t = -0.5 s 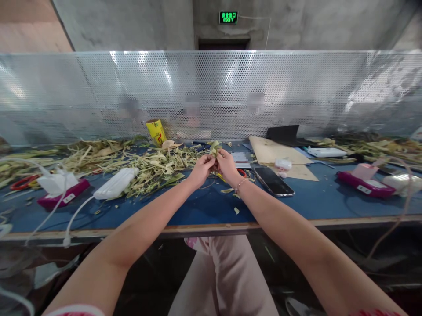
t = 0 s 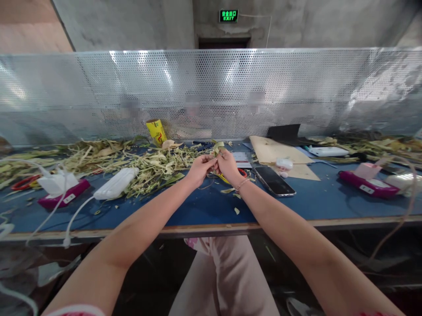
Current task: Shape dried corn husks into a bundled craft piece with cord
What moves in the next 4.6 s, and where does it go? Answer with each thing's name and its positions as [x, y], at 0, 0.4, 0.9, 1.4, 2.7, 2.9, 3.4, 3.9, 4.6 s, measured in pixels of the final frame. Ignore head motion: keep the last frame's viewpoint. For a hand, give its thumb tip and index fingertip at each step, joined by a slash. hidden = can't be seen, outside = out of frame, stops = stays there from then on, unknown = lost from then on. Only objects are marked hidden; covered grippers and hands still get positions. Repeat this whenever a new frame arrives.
small green corn husk bundle: [217, 153] [221, 151] [216, 153] [218, 154] [210, 151] [208, 151] [205, 150] [209, 153] [213, 152]
left hand: [221, 159]/[215, 163] [219, 161]/[216, 159] [221, 162]/[216, 167] [224, 166]/[216, 174] [214, 156]/[212, 159] [212, 155]/[211, 158] [210, 154]/[210, 156] [211, 156]/[206, 155] [212, 162]/[211, 156]

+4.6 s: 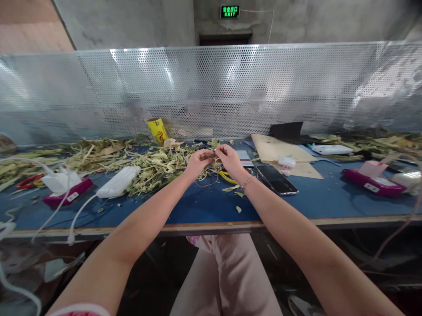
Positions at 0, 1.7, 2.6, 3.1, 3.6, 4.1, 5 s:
left hand: [214, 160]/[213, 154] [210, 150]/[208, 155] [214, 154]/[211, 156] [215, 155]/[213, 157] [217, 155]/[213, 159] [215, 154]/[213, 158] [211, 157]/[210, 155]

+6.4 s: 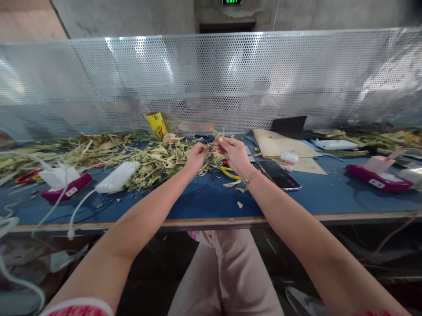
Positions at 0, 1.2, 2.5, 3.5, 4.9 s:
small green corn husk bundle: [217, 143] [217, 148] [217, 146] [223, 152] [216, 154]
left hand: [208, 150]/[206, 152] [206, 146]/[207, 148] [210, 154]/[209, 157] [221, 162]/[215, 169] [219, 151]/[217, 157]
right hand: [217, 139]/[215, 139] [222, 136]/[217, 147] [219, 138]/[213, 148] [241, 124]/[236, 144] [242, 125]/[235, 149]

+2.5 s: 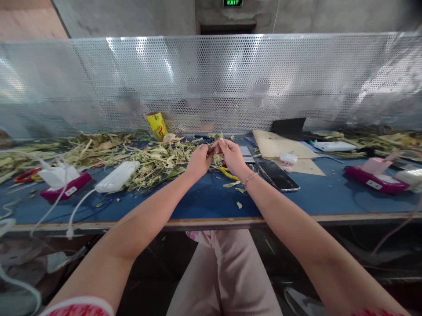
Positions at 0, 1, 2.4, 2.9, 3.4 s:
small green corn husk bundle: [217, 147] [223, 153] [216, 154] [195, 141] [202, 142]
left hand: [210, 155]/[209, 157] [221, 162]/[215, 169] [219, 152]/[217, 158] [199, 143]/[198, 146] [214, 154]/[204, 148]
right hand: [220, 139]/[213, 148] [241, 125]/[236, 145] [242, 125]/[235, 149] [226, 160]/[224, 153] [228, 170]/[227, 168]

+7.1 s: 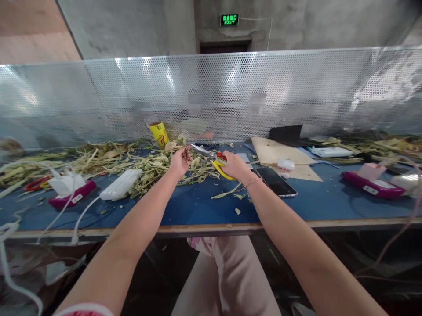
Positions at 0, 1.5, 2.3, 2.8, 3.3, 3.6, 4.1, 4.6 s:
small green corn husk bundle: [183, 145] [189, 148] [190, 148] [192, 148] [194, 150] [194, 149] [188, 147] [188, 145]
left hand: [186, 148]/[189, 147] [189, 152]/[188, 150] [190, 152]/[190, 152] stops
right hand: [218, 165]/[222, 161] [223, 163]/[225, 152] [223, 163]/[225, 151] [227, 162]/[225, 154] [227, 165]/[225, 160] [225, 166]/[224, 165] stops

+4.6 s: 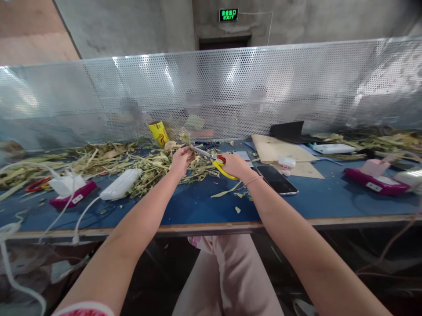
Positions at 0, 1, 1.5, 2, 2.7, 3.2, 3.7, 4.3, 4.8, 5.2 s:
small green corn husk bundle: [187, 144] [188, 143] [189, 145] [190, 145] [192, 145] [210, 155] stops
red and yellow scissors: [215, 159] [216, 158] [216, 158] [217, 159] [220, 166] [223, 171] stops
left hand: [193, 151]/[192, 147] [192, 153]/[192, 149] [191, 154]/[193, 150] [191, 154]/[193, 155] [194, 155]/[197, 152] [203, 161]/[206, 157] [212, 161]/[211, 163] [212, 158]/[207, 153] [211, 158]/[210, 155] [210, 160]/[213, 153]

